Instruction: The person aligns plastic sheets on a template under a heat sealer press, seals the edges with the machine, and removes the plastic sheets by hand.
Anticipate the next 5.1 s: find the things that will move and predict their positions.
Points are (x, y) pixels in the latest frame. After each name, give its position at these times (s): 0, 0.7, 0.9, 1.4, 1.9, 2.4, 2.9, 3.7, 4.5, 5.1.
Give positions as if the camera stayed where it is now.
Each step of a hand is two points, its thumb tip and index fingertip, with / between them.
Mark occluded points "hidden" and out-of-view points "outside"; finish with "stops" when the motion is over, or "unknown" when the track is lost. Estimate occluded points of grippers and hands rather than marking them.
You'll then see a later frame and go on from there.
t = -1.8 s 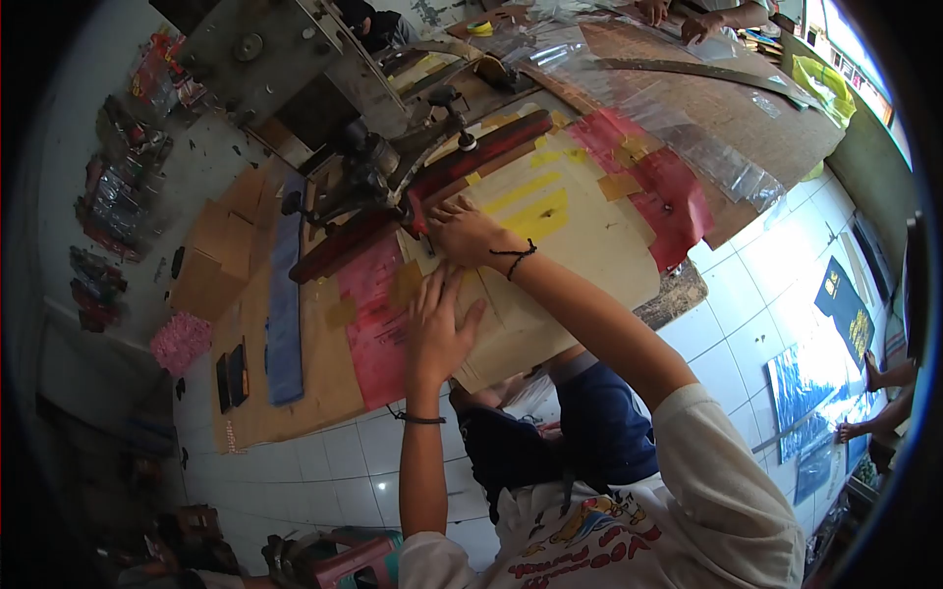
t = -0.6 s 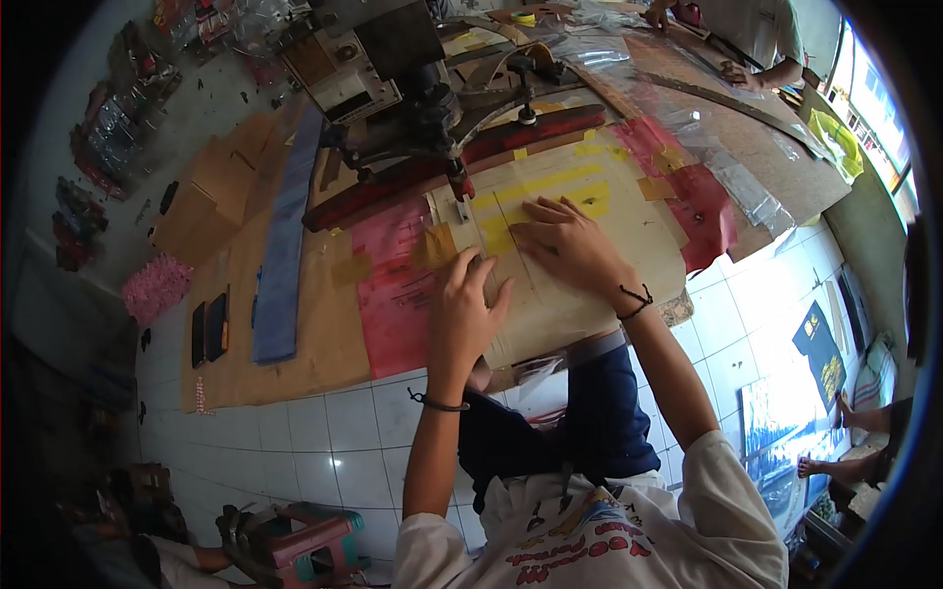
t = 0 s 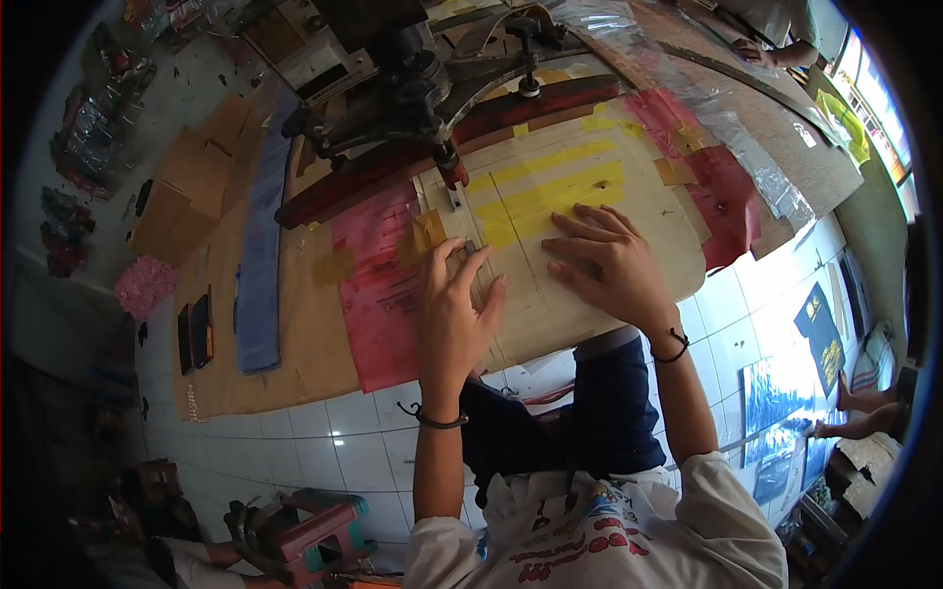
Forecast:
left hand: (503, 282)/(479, 249) (518, 283)/(491, 241) (520, 284)/(494, 241) (523, 282)/(495, 239) (520, 282)/(491, 241) (505, 332)/(494, 303) (520, 359)/(506, 331) stops
right hand: (556, 268)/(553, 246) (560, 255)/(557, 239) (563, 251)/(558, 238) (567, 250)/(560, 238) (565, 250)/(558, 236) (563, 254)/(561, 243) (553, 285)/(551, 267) stops

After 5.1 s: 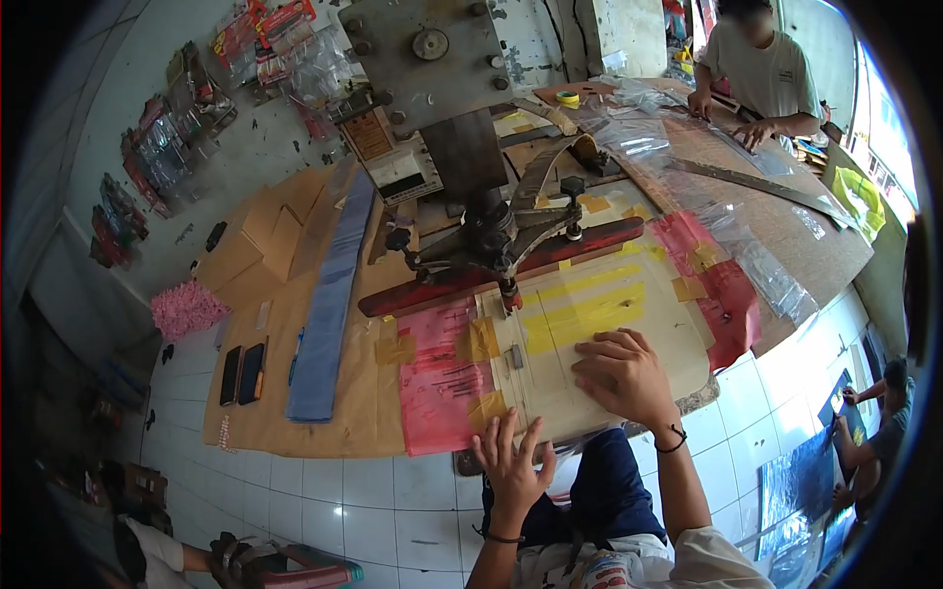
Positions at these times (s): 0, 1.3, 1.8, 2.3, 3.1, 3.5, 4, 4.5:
clear plastic sheet: (604, 346) (584, 381) (588, 374) (586, 366) (592, 370) (597, 366) (596, 362) (594, 358)
left hand: (548, 446)/(537, 420) (550, 385)/(533, 349) (558, 393)/(542, 362) (557, 391)/(538, 361) (561, 365)/(530, 325) (548, 359)/(534, 325) stops
right hand: (583, 381)/(581, 370) (554, 373)/(546, 339) (554, 326)/(558, 298) (572, 351)/(565, 339) (559, 342)/(555, 315) (561, 363)/(561, 331) stops

